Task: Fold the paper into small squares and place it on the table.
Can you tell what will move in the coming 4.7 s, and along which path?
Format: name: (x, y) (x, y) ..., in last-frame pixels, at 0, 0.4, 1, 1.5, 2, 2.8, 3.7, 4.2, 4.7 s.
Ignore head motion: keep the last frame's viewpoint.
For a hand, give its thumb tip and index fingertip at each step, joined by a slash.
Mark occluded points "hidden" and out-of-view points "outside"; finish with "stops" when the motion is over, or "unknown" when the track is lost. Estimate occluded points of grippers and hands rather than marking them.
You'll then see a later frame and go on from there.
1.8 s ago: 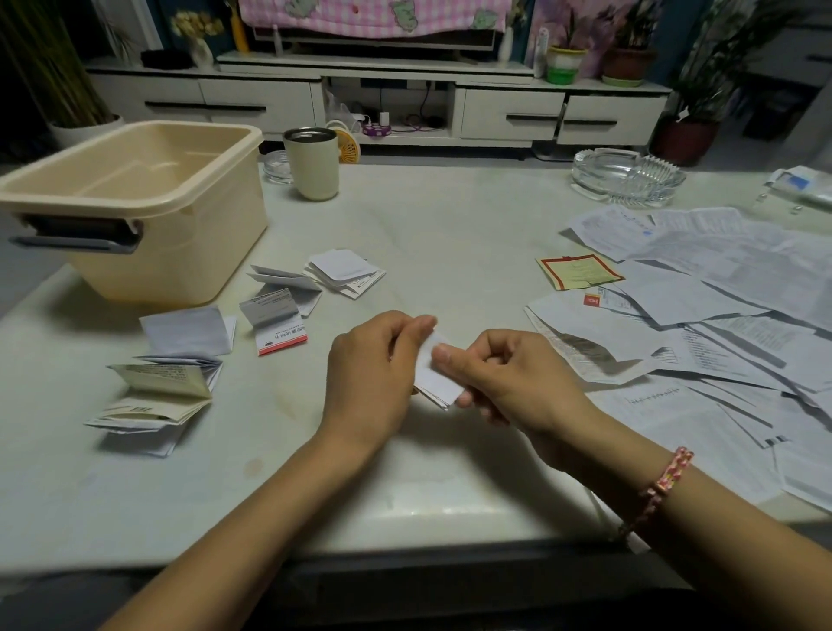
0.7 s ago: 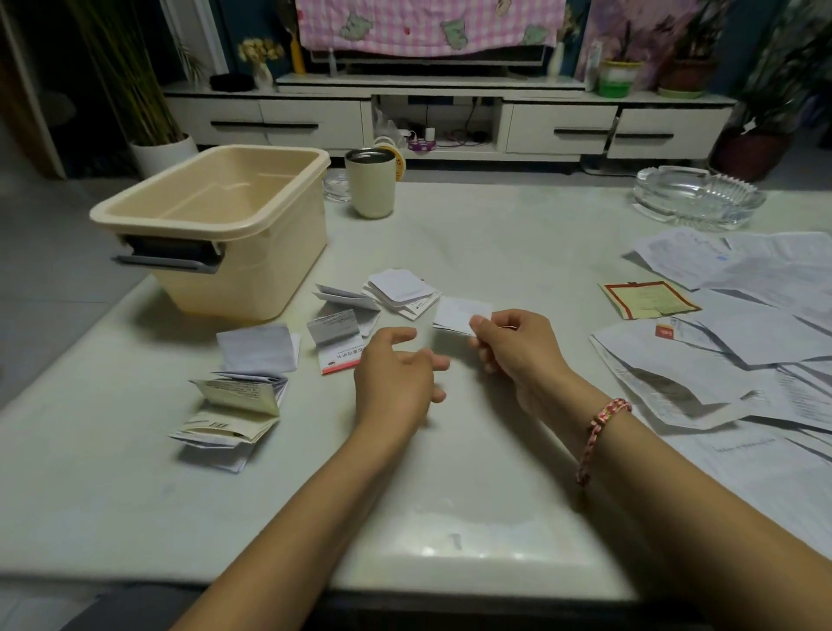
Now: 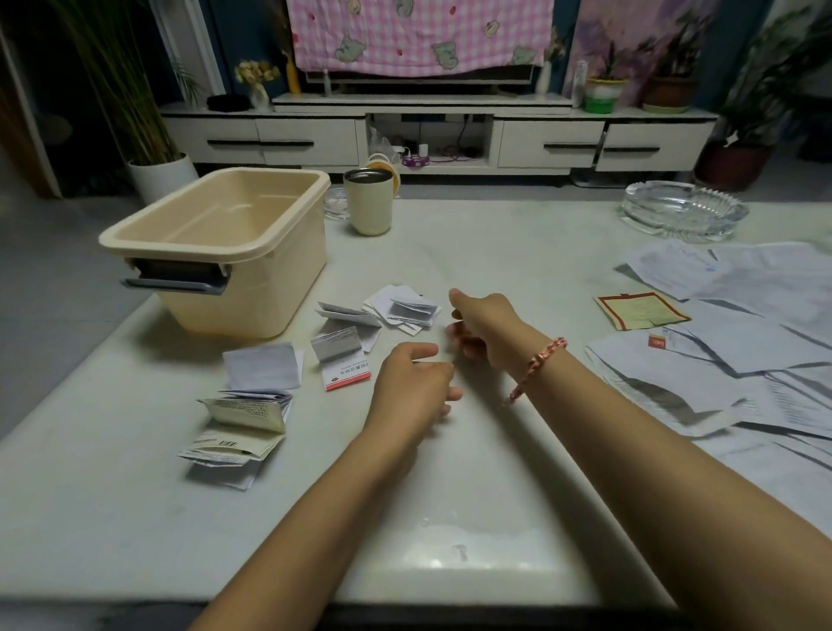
small printed slip: (663, 370) (663, 370) (670, 367) (579, 399) (545, 389) (552, 430) (489, 377) (483, 293) (456, 301)
left hand: (444, 361)/(442, 342) (482, 395)/(489, 380) (501, 412)/(517, 408) (531, 377)/(547, 386) (505, 372)/(515, 376) (544, 373)/(566, 424) (478, 337)/(491, 367) (423, 327)/(442, 334) (471, 356)/(494, 361)
right hand: (452, 292)/(454, 316) (656, 346)/(663, 350) (711, 384)/(680, 375) (589, 384)/(563, 379) (591, 387)/(596, 365) (557, 405)/(566, 409) (498, 375)/(508, 379) (499, 311)/(500, 311) (557, 281)/(556, 279)

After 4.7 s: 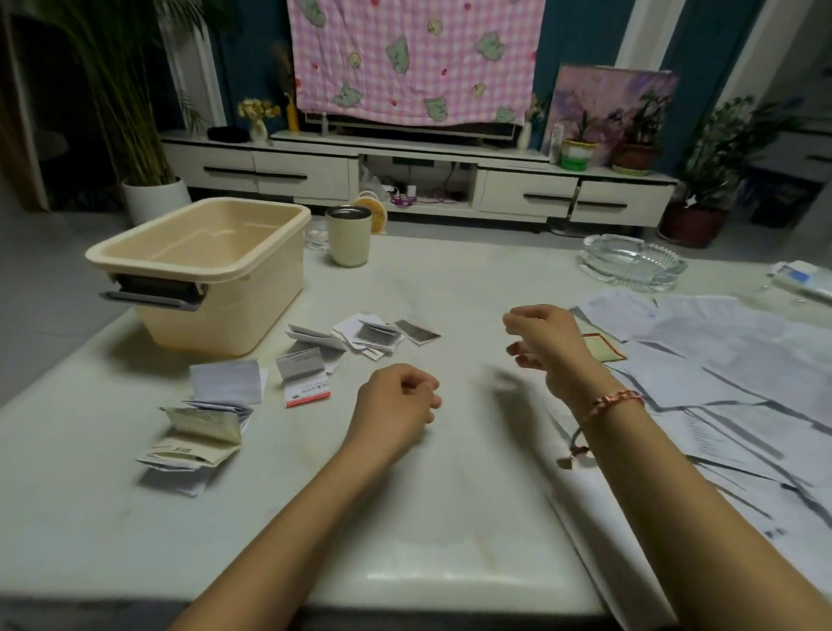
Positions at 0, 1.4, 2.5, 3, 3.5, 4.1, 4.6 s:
small white slip: hidden (590, 381) (576, 383) (541, 370) (467, 338) (452, 327) (452, 327)
yellow paper with red border: (602, 347) (602, 347) (602, 347) (602, 347) (602, 347) (573, 348) (563, 349)
left hand: (421, 378)/(439, 383) (560, 358)/(579, 377) (554, 376)/(563, 365) (508, 343)/(520, 353) (442, 326)/(454, 316) (486, 340)/(498, 333) (510, 352)/(518, 351)
right hand: (503, 316)/(504, 314) (609, 365)/(617, 359) (567, 382)/(562, 385) (541, 367)/(542, 375) (474, 325)/(476, 339) (556, 362)/(573, 331) (550, 353)/(569, 341)

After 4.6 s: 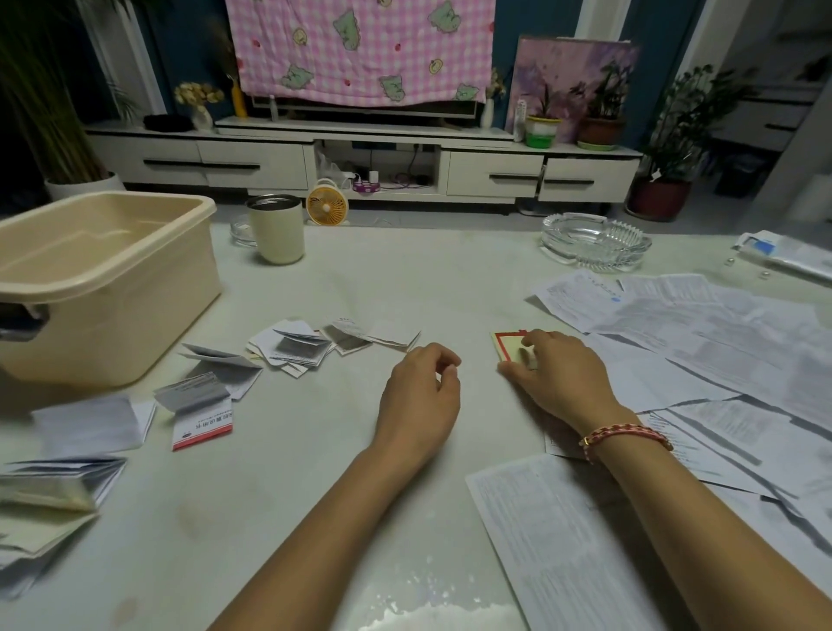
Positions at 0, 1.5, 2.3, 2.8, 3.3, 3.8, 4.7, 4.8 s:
yellow paper with red border: (516, 347) (506, 385) (486, 397) (463, 386) (424, 324) (402, 338) stops
white printed leaflet: (650, 377) (650, 377) (650, 377) (650, 377) (650, 377) (650, 377) (613, 361) (626, 347)
left hand: (448, 359)/(459, 356) (461, 336)/(498, 379) (469, 368)/(476, 366) (440, 365)/(452, 363) (366, 328)/(381, 341) (413, 351)/(425, 351) (478, 374)/(488, 380) (483, 371)/(491, 380)
right hand: (499, 354)/(522, 338) (526, 374)/(528, 368) (495, 391)/(498, 384) (486, 361)/(486, 368) (448, 328)/(450, 328) (460, 322)/(467, 322) (658, 367)/(649, 386) (667, 332)/(646, 339)

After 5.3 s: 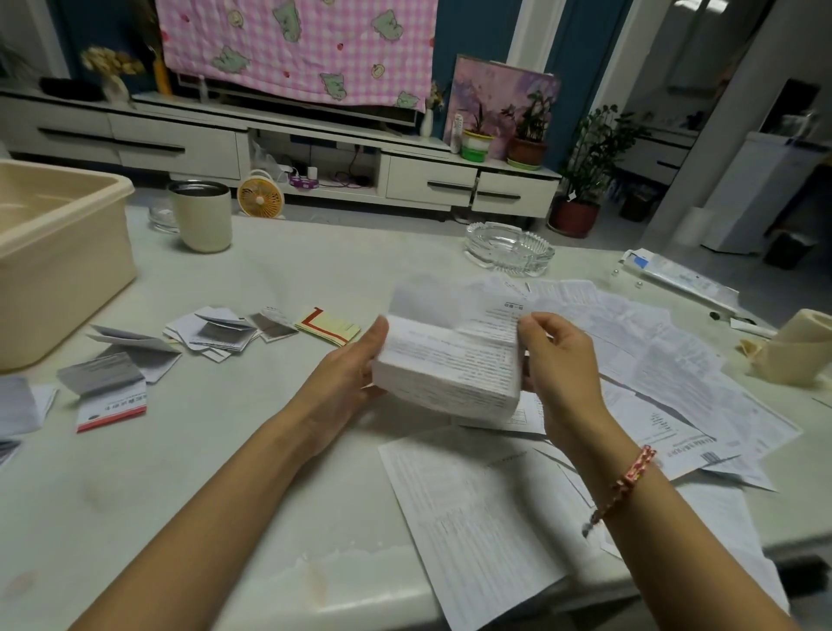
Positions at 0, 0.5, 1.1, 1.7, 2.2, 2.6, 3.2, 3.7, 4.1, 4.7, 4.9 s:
white printed leaflet: (452, 349) (439, 359) (438, 376) (423, 358) (420, 389) (417, 390) (422, 391) (419, 376) (395, 378) (385, 376) (381, 373)
left hand: (387, 321)/(416, 339) (392, 338)/(403, 343) (408, 326)/(391, 311) (393, 349)/(406, 345) (392, 341)/(413, 363) (398, 362)/(402, 359) (400, 363)/(404, 365) (384, 355)/(389, 362) (371, 341)/(388, 352) (378, 328)/(370, 367) (365, 320)/(365, 360)
right hand: (522, 313)/(503, 319) (471, 327)/(479, 321) (442, 347)/(455, 360) (448, 361)/(437, 341) (452, 385)/(431, 391) (437, 336)/(428, 343) (421, 348)/(427, 360) (451, 307)/(431, 362) (401, 362)/(408, 380) (366, 380)/(372, 389) (374, 359)/(370, 372)

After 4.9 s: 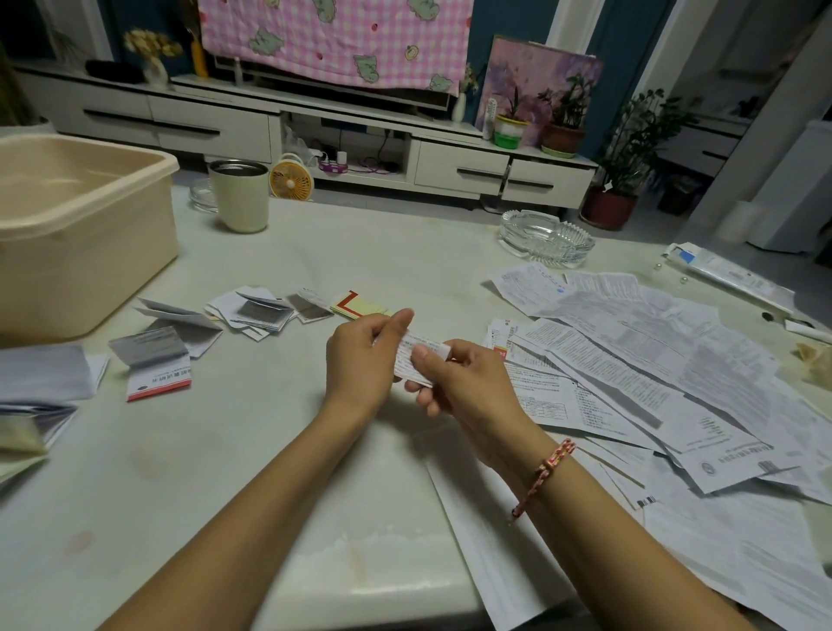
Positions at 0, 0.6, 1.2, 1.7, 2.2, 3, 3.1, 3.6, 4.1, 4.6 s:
white printed leaflet: (419, 360) (386, 308) (358, 305) stops
creased printed leaflet: (606, 368) (606, 368) (606, 368) (606, 368) (570, 351) (526, 316) (512, 343) (483, 402) (498, 373) (489, 404)
left hand: (404, 305)/(403, 346) (330, 284)/(354, 307) (355, 318)/(367, 307) (439, 361)/(450, 360) (443, 357)/(452, 363) (465, 332)/(453, 329) (468, 328)/(459, 331) (482, 380)/(489, 367) (493, 367)/(489, 362) (443, 361)/(469, 366)
right hand: (413, 345)/(410, 359) (405, 307)/(403, 319) (405, 290)/(406, 287) (522, 412)/(529, 363) (538, 368)/(550, 364) (586, 328)/(574, 312) (581, 335)/(582, 319) (505, 375)/(506, 333) (520, 356)/(513, 352) (525, 395)/(503, 384)

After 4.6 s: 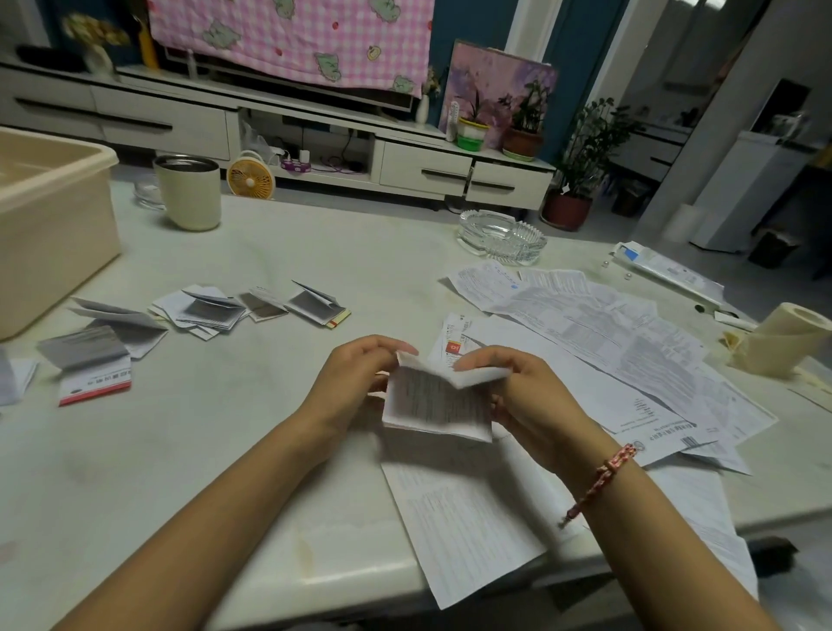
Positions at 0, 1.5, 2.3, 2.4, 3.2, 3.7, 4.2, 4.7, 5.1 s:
creased printed leaflet: (441, 394) (400, 377) (374, 357) (369, 352) (316, 302) (331, 282) stops
long printed paper sheet: (591, 332) (591, 332) (591, 332) (591, 332) (591, 332) (591, 332) (591, 332) (589, 340) (547, 333)
left hand: (394, 353)/(418, 357) (382, 345)/(394, 341) (354, 320)/(357, 330) (345, 317)/(351, 325) (281, 321)/(287, 301) (305, 332)/(321, 320) (455, 337)/(464, 324) (536, 364)/(546, 348) (519, 334)/(524, 352)
right hand: (472, 384)/(450, 373) (402, 356)/(403, 374) (374, 369)/(396, 357) (364, 368)/(386, 362) (316, 311)/(344, 300) (396, 294)/(401, 295) (653, 384)/(640, 377) (573, 376)/(578, 365) (568, 345)/(592, 310)

